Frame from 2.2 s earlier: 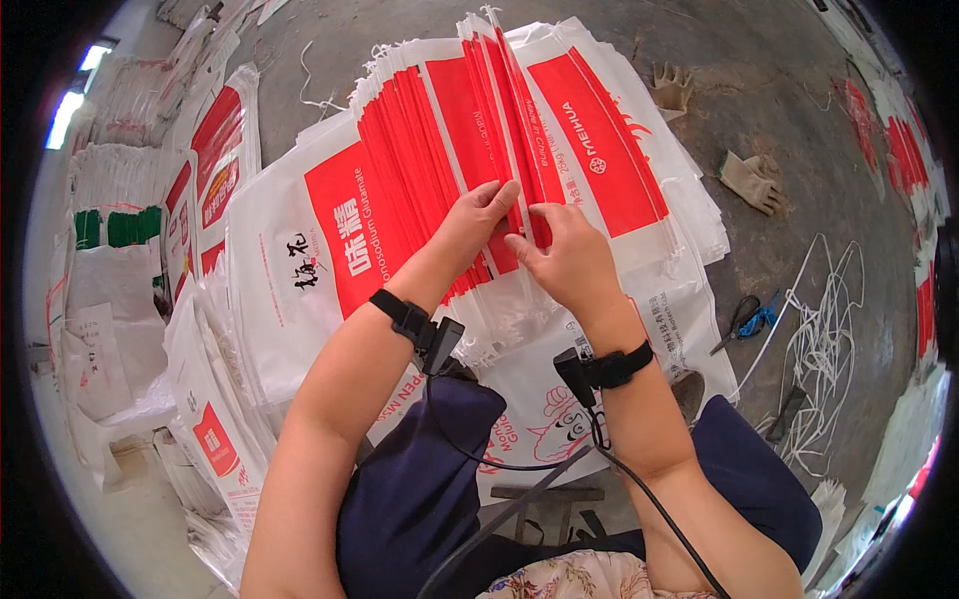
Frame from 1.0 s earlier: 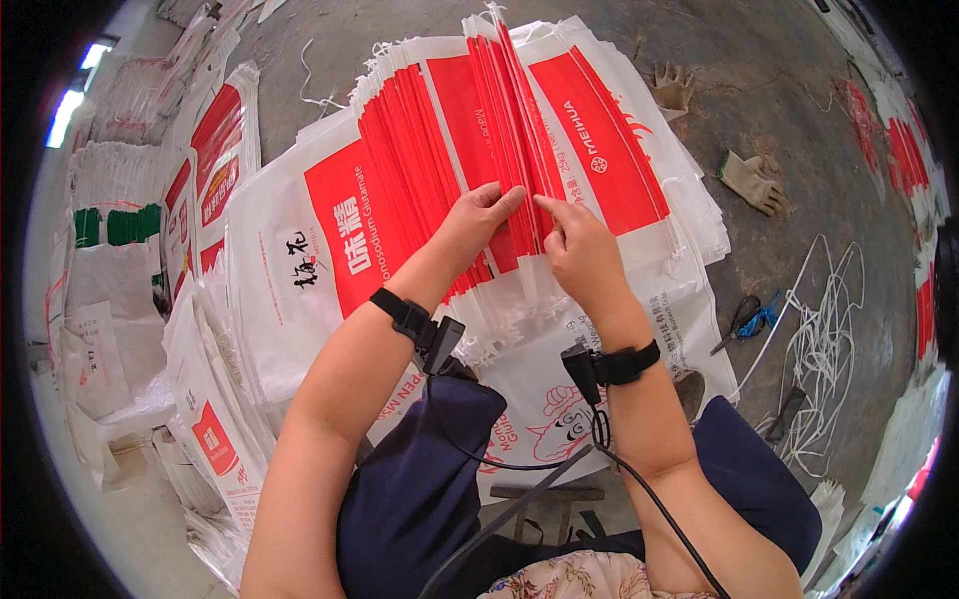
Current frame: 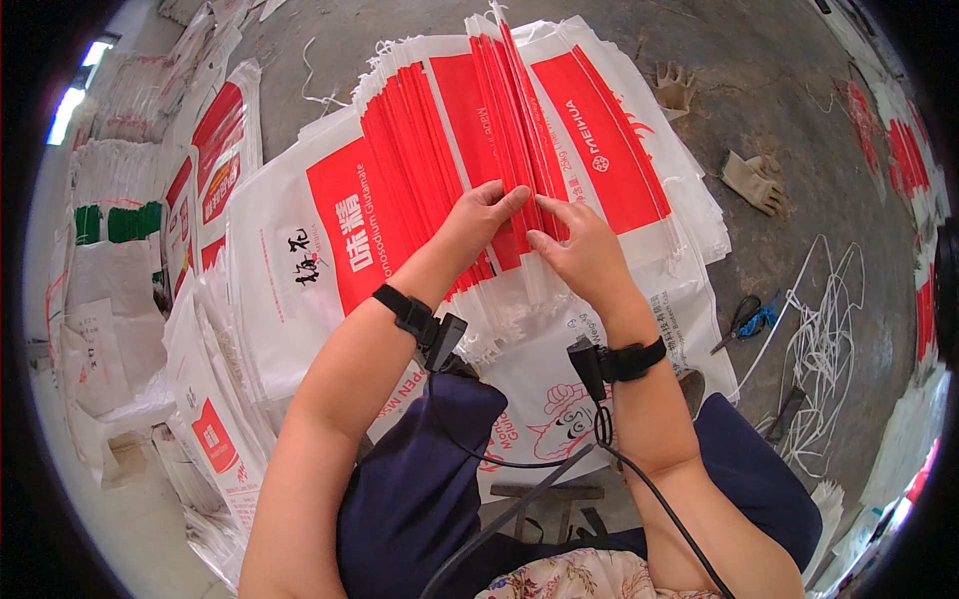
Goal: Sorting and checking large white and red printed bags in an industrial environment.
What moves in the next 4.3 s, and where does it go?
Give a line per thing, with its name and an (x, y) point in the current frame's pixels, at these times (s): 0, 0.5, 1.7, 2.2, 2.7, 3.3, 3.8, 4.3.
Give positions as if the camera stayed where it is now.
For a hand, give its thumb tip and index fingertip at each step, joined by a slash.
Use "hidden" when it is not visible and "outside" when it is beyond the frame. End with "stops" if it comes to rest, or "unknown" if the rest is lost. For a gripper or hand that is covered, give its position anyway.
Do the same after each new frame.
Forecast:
stack of red and white printed bags: (501, 157) (500, 158) (502, 160) (503, 160) (503, 161) (500, 157) (478, 161) (489, 152)
left hand: (527, 190)/(527, 201) (525, 190)/(528, 198) (527, 191)/(529, 198) (513, 178)/(527, 190) (519, 181)/(529, 193) (517, 187)/(527, 182) (462, 195)/(406, 162) (506, 182)/(500, 177)
right hand: (532, 236)/(544, 198) (537, 234)/(543, 198) (556, 229)/(549, 201) (548, 233)/(544, 202) (550, 227)/(549, 200) (591, 221)/(592, 206) (514, 244)/(529, 208) (520, 226)/(537, 200)

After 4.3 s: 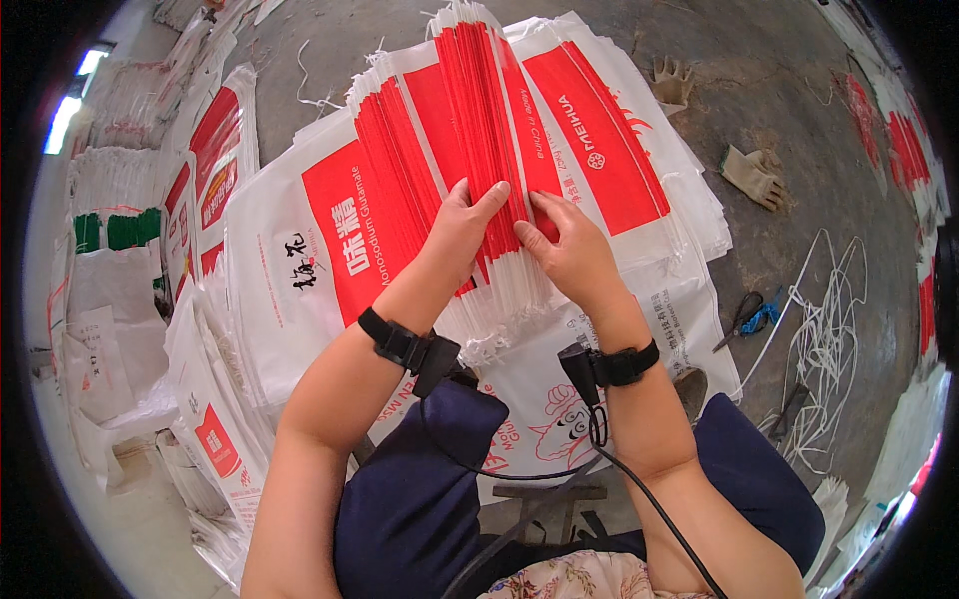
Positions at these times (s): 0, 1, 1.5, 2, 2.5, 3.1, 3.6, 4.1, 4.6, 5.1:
stack of red and white printed bags: (487, 150) (484, 156) (481, 161) (481, 166) (483, 170) stops
left hand: (505, 180)/(499, 175) (511, 199)/(507, 188) (511, 206)/(510, 198) (518, 209)/(511, 200) (516, 210)/(504, 202) (507, 205)/(505, 199) stops
right hand: (521, 225)/(537, 197) (524, 234)/(543, 202) (521, 233)/(542, 205) (530, 237)/(550, 208) (584, 225)/(574, 185) (557, 228)/(545, 199) (555, 227)/(552, 208) (541, 238)/(541, 202) stops

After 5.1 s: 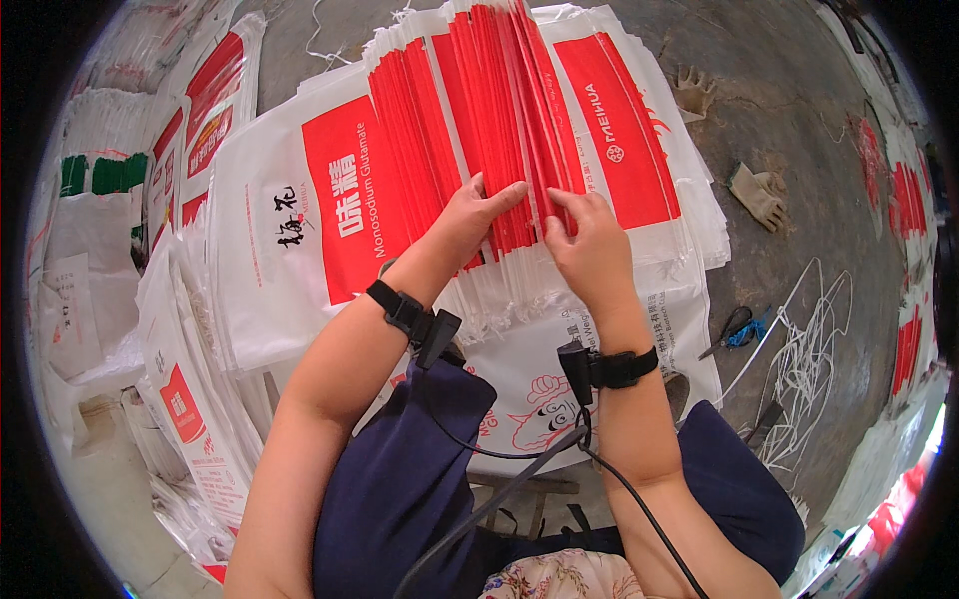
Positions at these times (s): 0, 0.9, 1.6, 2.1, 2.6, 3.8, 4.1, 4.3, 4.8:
right hand: (554, 221)/(554, 190) (548, 225)/(569, 187) (531, 228)/(551, 191) (541, 221)/(547, 195) (536, 224)/(541, 199) (528, 229)/(543, 195) (528, 230)/(545, 194) (539, 226)/(549, 189) (539, 226)/(544, 195)

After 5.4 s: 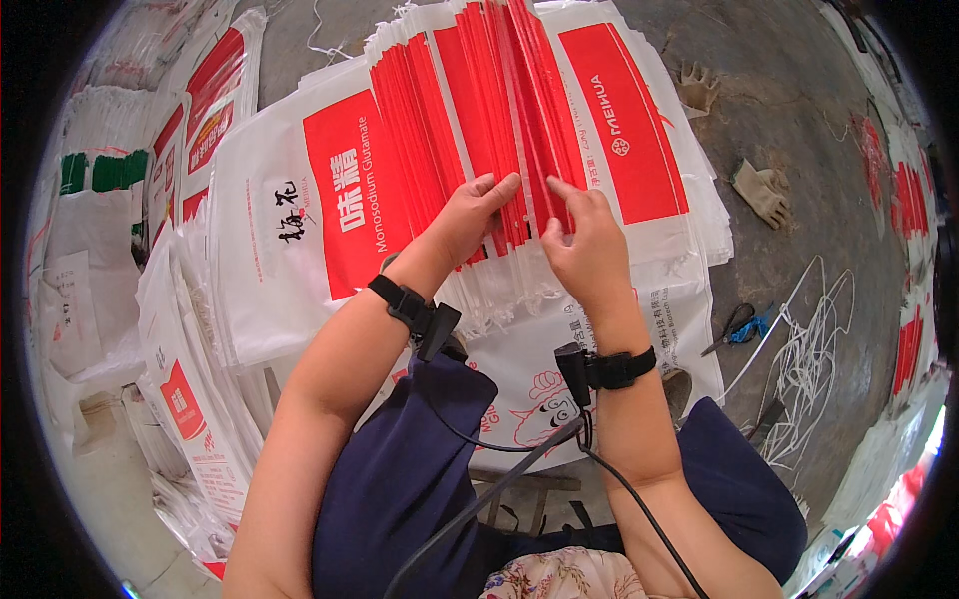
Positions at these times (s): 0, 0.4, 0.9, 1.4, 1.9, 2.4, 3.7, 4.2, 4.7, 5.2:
left hand: (516, 175)/(527, 185) (510, 173)/(524, 183) (513, 175)/(523, 186) (514, 177)/(523, 185) (517, 179)/(523, 188) (518, 181)/(526, 185) (523, 193)/(531, 195) (526, 185)/(535, 191) (526, 182)/(536, 191) (518, 177)/(533, 186)
right hand: (553, 220)/(557, 181) (542, 225)/(548, 192) (545, 226)/(546, 190) (555, 228)/(551, 193) (551, 224)/(552, 188) (547, 226)/(548, 184) (531, 233)/(556, 193) (563, 216)/(568, 182) (563, 209)/(568, 176) (555, 213)/(562, 182)

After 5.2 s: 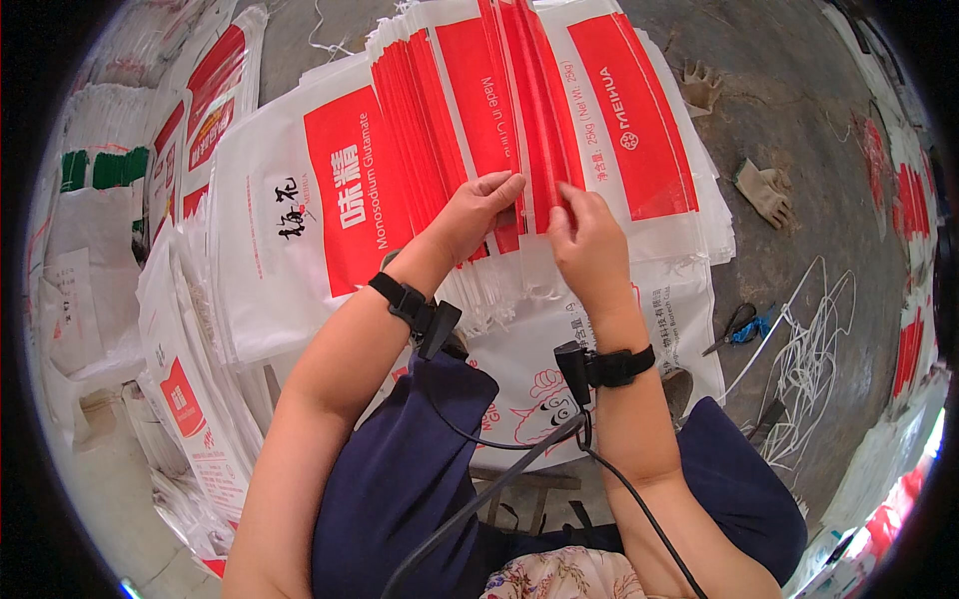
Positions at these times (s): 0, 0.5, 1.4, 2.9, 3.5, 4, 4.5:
left hand: (519, 175)/(534, 184) (525, 181)/(533, 184) (524, 179)/(538, 180) (508, 164)/(523, 163) (508, 168)/(522, 169) stops
right hand: (556, 211)/(564, 180) (541, 219)/(549, 204) (612, 211)/(622, 194) (540, 217)/(556, 184) (568, 206)/(570, 174) (559, 216)/(563, 173) (551, 217)/(555, 193)

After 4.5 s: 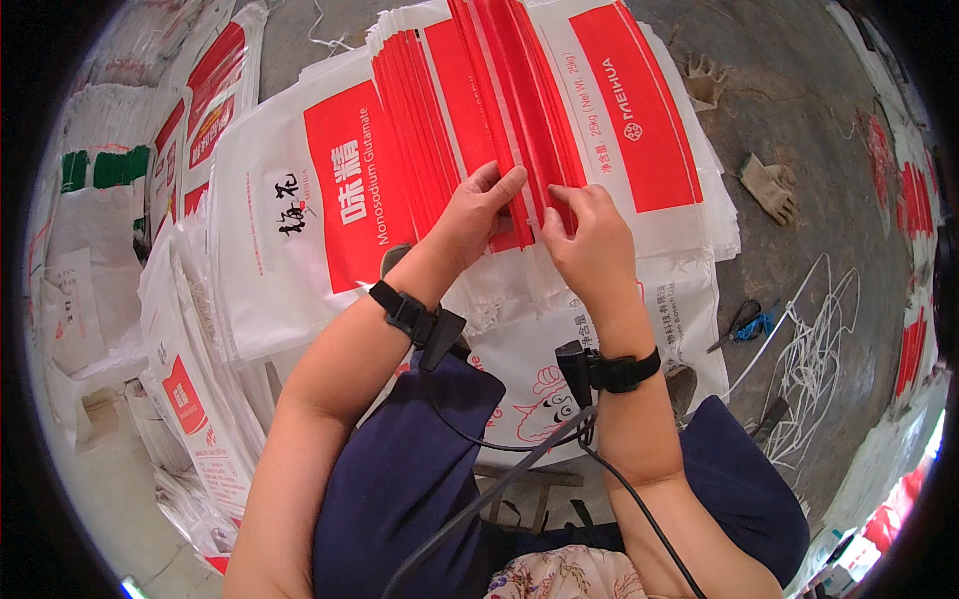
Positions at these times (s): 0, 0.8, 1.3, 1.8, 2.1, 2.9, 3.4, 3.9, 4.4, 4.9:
right hand: (553, 212)/(557, 188) (562, 210)/(565, 187) (522, 230)/(550, 191) (540, 220)/(552, 186) (542, 217)/(543, 190) (556, 209)/(556, 182) (560, 211)/(556, 184) (557, 213)/(555, 178) (546, 219)/(548, 201) (550, 219)/(546, 194)

